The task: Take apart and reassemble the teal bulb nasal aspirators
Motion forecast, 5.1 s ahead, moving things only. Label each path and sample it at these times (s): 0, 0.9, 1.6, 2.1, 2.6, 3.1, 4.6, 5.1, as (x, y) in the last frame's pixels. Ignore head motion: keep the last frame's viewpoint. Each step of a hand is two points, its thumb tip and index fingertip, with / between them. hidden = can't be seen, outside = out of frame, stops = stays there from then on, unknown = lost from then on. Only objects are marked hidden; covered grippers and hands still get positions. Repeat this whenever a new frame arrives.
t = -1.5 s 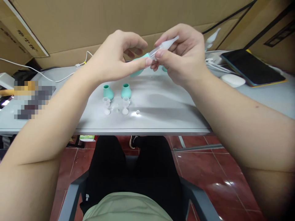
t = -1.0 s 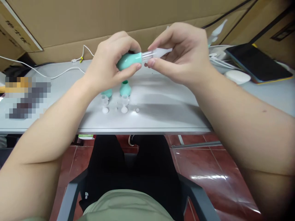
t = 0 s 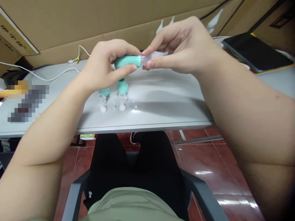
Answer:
teal rubber bulb: (127, 62) (127, 52) (140, 81) stops
clear plastic connector tube: (146, 60) (155, 47) (151, 44) (146, 53) (135, 51) (133, 54) (132, 47) (134, 51)
white silicone nozzle tip: (158, 55) (172, 36) (168, 34) (163, 40) (148, 39) (146, 46) (146, 103) (147, 103)
left hand: (141, 69)/(141, 62) (142, 57)/(143, 44) (142, 82)/(141, 78) (138, 70)/(140, 50) (136, 68)/(132, 52) (142, 71)/(135, 56) (135, 54)/(131, 41) (137, 64)/(135, 44)
right hand: (144, 71)/(144, 58) (157, 49)/(159, 43) (148, 46)/(154, 41) (144, 59)/(152, 46) (145, 46)/(145, 43) (142, 53)/(141, 44) (147, 108)/(145, 104) (138, 61)/(143, 51)

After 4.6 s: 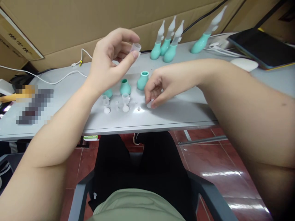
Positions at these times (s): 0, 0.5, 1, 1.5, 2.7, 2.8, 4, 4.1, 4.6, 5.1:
clear plastic connector tube: (136, 50) (138, 54) (139, 55) (139, 56) (140, 60) (141, 60) (143, 60) (143, 60) (143, 72) (144, 90)
small translucent valve cap: hidden (143, 55) hidden hidden (145, 58) (146, 58) (150, 55) (151, 54) (159, 52) (154, 90)
left hand: (139, 57)/(135, 44) (141, 66)/(139, 47) (144, 61)/(138, 49) (149, 54)/(147, 49) (152, 64)/(143, 58) (152, 63)/(145, 56) (156, 55)/(151, 49) (156, 56)/(151, 48) (151, 75)/(147, 68) (143, 92)/(143, 92)
right hand: (151, 109)/(149, 105) (142, 64)/(147, 54) (137, 54)/(144, 55) (139, 59)/(149, 57) (142, 66)/(148, 62) (143, 66)/(148, 62) (150, 62)/(152, 53) (151, 60)/(152, 52) (156, 58)/(164, 49) (157, 89)/(160, 84)

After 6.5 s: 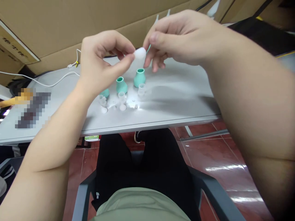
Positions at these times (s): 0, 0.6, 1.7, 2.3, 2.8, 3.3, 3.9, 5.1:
white silicone nozzle tip: (140, 54) (137, 55) (135, 54) (134, 51) (133, 50) (134, 53) (139, 52) hidden
small clear nozzle insert: hidden hidden hidden hidden hidden hidden (145, 50) (154, 99)
left hand: (145, 56)/(137, 58) (139, 53)/(139, 45) (136, 60)/(138, 60) (138, 57)/(135, 60) (139, 54)/(134, 58) (138, 58)/(130, 55) (140, 68)/(138, 59) unknown
right hand: (143, 41)/(146, 53) (134, 64)/(137, 52) (130, 64)/(142, 54) (131, 59)/(138, 49) (128, 57)/(136, 53) (132, 59)/(141, 53) (139, 59)/(144, 48) (157, 100)/(153, 97)

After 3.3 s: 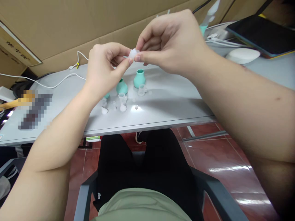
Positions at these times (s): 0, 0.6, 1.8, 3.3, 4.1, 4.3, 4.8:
white silicone nozzle tip: (133, 55) (137, 54) hidden (144, 103) stops
white silicone nozzle tip: (104, 110) (104, 110) (104, 110) (104, 110) (103, 111) (103, 111) (100, 54)
small clear nozzle insert: hidden (142, 53) (153, 100) stops
small clear nozzle insert: (115, 108) (115, 108) (115, 108) (115, 108) (118, 83) (119, 75) (121, 52)
left hand: (137, 59)/(130, 57) (139, 69)/(137, 60) unknown
right hand: (131, 61)/(139, 55) (137, 61)/(143, 50) (157, 100)/(153, 98) (146, 48)/(155, 54) (115, 106)/(121, 107) (114, 104)/(123, 109) (123, 55)/(120, 54)

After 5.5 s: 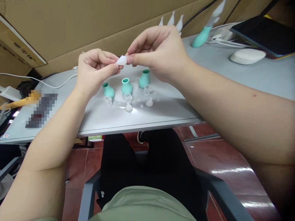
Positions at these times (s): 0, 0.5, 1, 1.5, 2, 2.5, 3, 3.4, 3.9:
white silicone nozzle tip: (122, 61) (121, 60) (122, 58) (121, 59) (123, 62) (124, 66) (125, 70) (125, 67) (126, 70)
left hand: (121, 63)/(106, 67) (123, 62)/(106, 65) (121, 62)/(116, 56) (124, 61)/(117, 58) (124, 69)/(120, 61) (122, 77)/(120, 65) (127, 76)/(121, 68) (122, 76)/(120, 63) (122, 80)/(123, 65)
right hand: (122, 61)/(131, 53) (125, 62)/(126, 58) (123, 61)/(127, 58) (119, 60)/(128, 61) (123, 65)/(131, 60) (125, 68)/(129, 63) (124, 73)/(129, 68) (126, 69)/(131, 64) (126, 74)/(132, 67)

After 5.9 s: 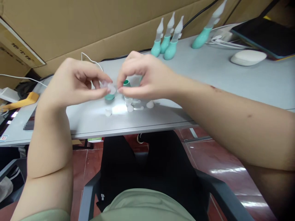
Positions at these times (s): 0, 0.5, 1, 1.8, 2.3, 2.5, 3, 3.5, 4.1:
clear plastic connector tube: (109, 88) (101, 60) (108, 62) (117, 67) (117, 69) (117, 69) (117, 71) (117, 70) (119, 72)
small translucent valve cap: (118, 91) (127, 58) (124, 61) (121, 64) (121, 66) (121, 67) (121, 69) (120, 69) hidden
left hand: (113, 91)/(113, 86) (104, 66)/(99, 47) (113, 64)/(103, 54) (118, 65)/(115, 55) (120, 67)/(117, 57) (120, 67)/(117, 56) (121, 70)/(118, 58) (118, 69)/(110, 37) (123, 67)/(120, 57)
right hand: (119, 89)/(120, 92) (127, 59)/(131, 56) (120, 61)/(124, 59) (120, 65)/(122, 62) (119, 69)/(122, 63) (117, 67)/(123, 64) (118, 72)/(124, 66) (119, 70)/(113, 55) (118, 77)/(124, 74)

